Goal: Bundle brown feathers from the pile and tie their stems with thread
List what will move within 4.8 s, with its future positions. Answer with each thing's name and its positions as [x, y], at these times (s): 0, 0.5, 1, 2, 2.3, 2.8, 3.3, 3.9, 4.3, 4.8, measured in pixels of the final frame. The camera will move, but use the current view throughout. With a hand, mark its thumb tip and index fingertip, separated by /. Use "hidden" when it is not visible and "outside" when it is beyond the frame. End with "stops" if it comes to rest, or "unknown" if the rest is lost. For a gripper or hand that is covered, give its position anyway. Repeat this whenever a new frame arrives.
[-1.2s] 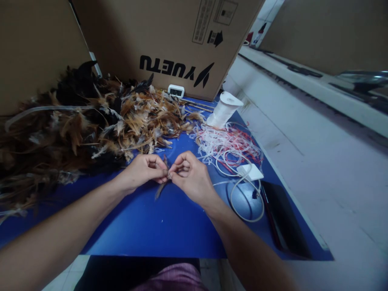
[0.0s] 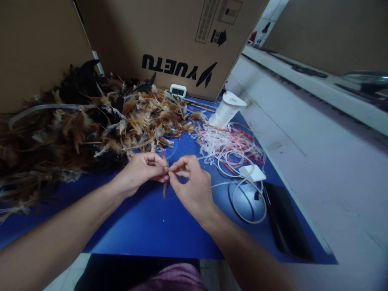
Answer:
right hand: [174, 172]/[176, 169] [171, 170]/[179, 164] [171, 169]/[183, 160] [172, 170]/[182, 162] [171, 169]/[182, 161] [176, 166]/[179, 159] [178, 170]/[167, 156] [174, 170]/[169, 170] [174, 170]/[169, 172] [177, 171]/[170, 174]

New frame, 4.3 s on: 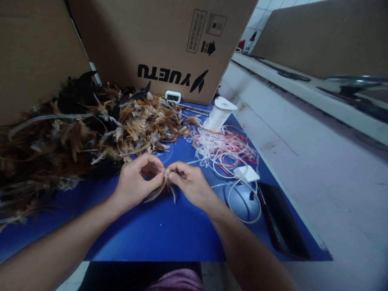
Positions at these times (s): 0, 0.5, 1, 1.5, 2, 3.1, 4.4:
left hand: [164, 173]/[161, 169] [166, 173]/[160, 167] [167, 171]/[158, 164] [166, 169]/[157, 161] [165, 166]/[156, 161] [167, 169]/[165, 167] [170, 171]/[167, 168]

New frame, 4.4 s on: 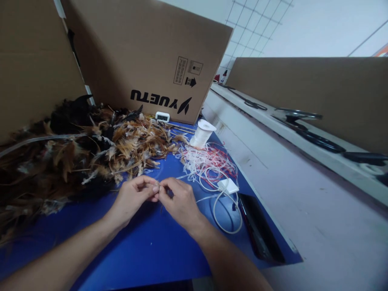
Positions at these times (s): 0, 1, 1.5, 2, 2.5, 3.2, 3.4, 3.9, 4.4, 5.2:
small bundle of brown feathers: [159, 192] [161, 193] [161, 188] [158, 190] [158, 188] [162, 174] [161, 173] [161, 171] [161, 173] [159, 184]
left hand: [161, 188]/[158, 185] [158, 184]/[158, 187] [157, 185]/[157, 181] [156, 180]/[157, 196] [159, 187]/[157, 196] [156, 182]/[156, 193] [154, 180]/[154, 190] [156, 181]/[154, 193] [155, 181]/[156, 194] [157, 187]/[159, 191]
right hand: [163, 187]/[159, 191] [165, 185]/[162, 189] [162, 187]/[158, 187] [164, 188]/[157, 188] [164, 186]/[156, 184] [156, 191]/[156, 194] [166, 185]/[163, 184] [157, 193]/[153, 187] [158, 189]/[155, 191] [162, 184]/[158, 186]

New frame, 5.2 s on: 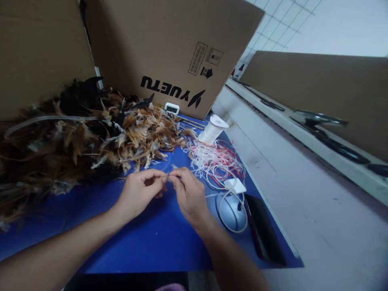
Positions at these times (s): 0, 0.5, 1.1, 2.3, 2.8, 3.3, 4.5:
small bundle of brown feathers: [169, 176] [172, 181] [174, 182] [178, 190] stops
left hand: [167, 179]/[169, 183] [170, 180]/[169, 180] [171, 181]/[170, 185] [176, 192]/[172, 199] [175, 188]/[173, 195] stops
right hand: [173, 176]/[169, 178] [173, 176]/[172, 180] [176, 177]/[173, 180] [170, 192]/[168, 185] [173, 186]/[174, 190] [172, 183]/[174, 188] [170, 187]/[173, 186]

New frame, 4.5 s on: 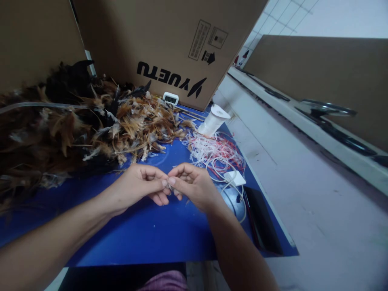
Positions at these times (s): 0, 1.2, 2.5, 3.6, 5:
left hand: [173, 183]/[171, 188] [167, 178]/[167, 178] [168, 179]/[169, 176] [168, 177]/[171, 182] [162, 176]/[165, 181]
right hand: [166, 180]/[170, 178] [166, 179]/[169, 180] [167, 177]/[167, 178] [171, 180]/[172, 184] [173, 182]/[171, 186]

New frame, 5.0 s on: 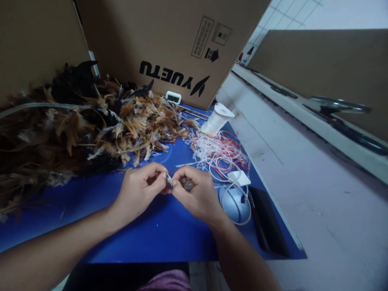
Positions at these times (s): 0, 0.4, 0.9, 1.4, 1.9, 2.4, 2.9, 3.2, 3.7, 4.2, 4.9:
small bundle of brown feathers: [178, 184] [174, 185] [170, 185] [168, 184] [172, 172] [179, 169] [176, 156] [171, 152] [163, 135] outside outside
left hand: [165, 175]/[168, 180] [164, 175]/[166, 177] [164, 171]/[164, 174] [165, 172]/[164, 173] [160, 158]/[158, 157] [166, 171]/[171, 172] [168, 167]/[168, 172] [166, 163]/[167, 168] [157, 154]/[158, 160] outside outside
right hand: [176, 181]/[174, 186] [176, 183]/[173, 189] [172, 185]/[170, 190] [170, 187]/[169, 191] [173, 176]/[171, 172] [186, 166]/[182, 165] [181, 165]/[181, 160] [173, 171]/[175, 162] [174, 169]/[176, 162] [172, 173]/[172, 165] [170, 177]/[168, 171]

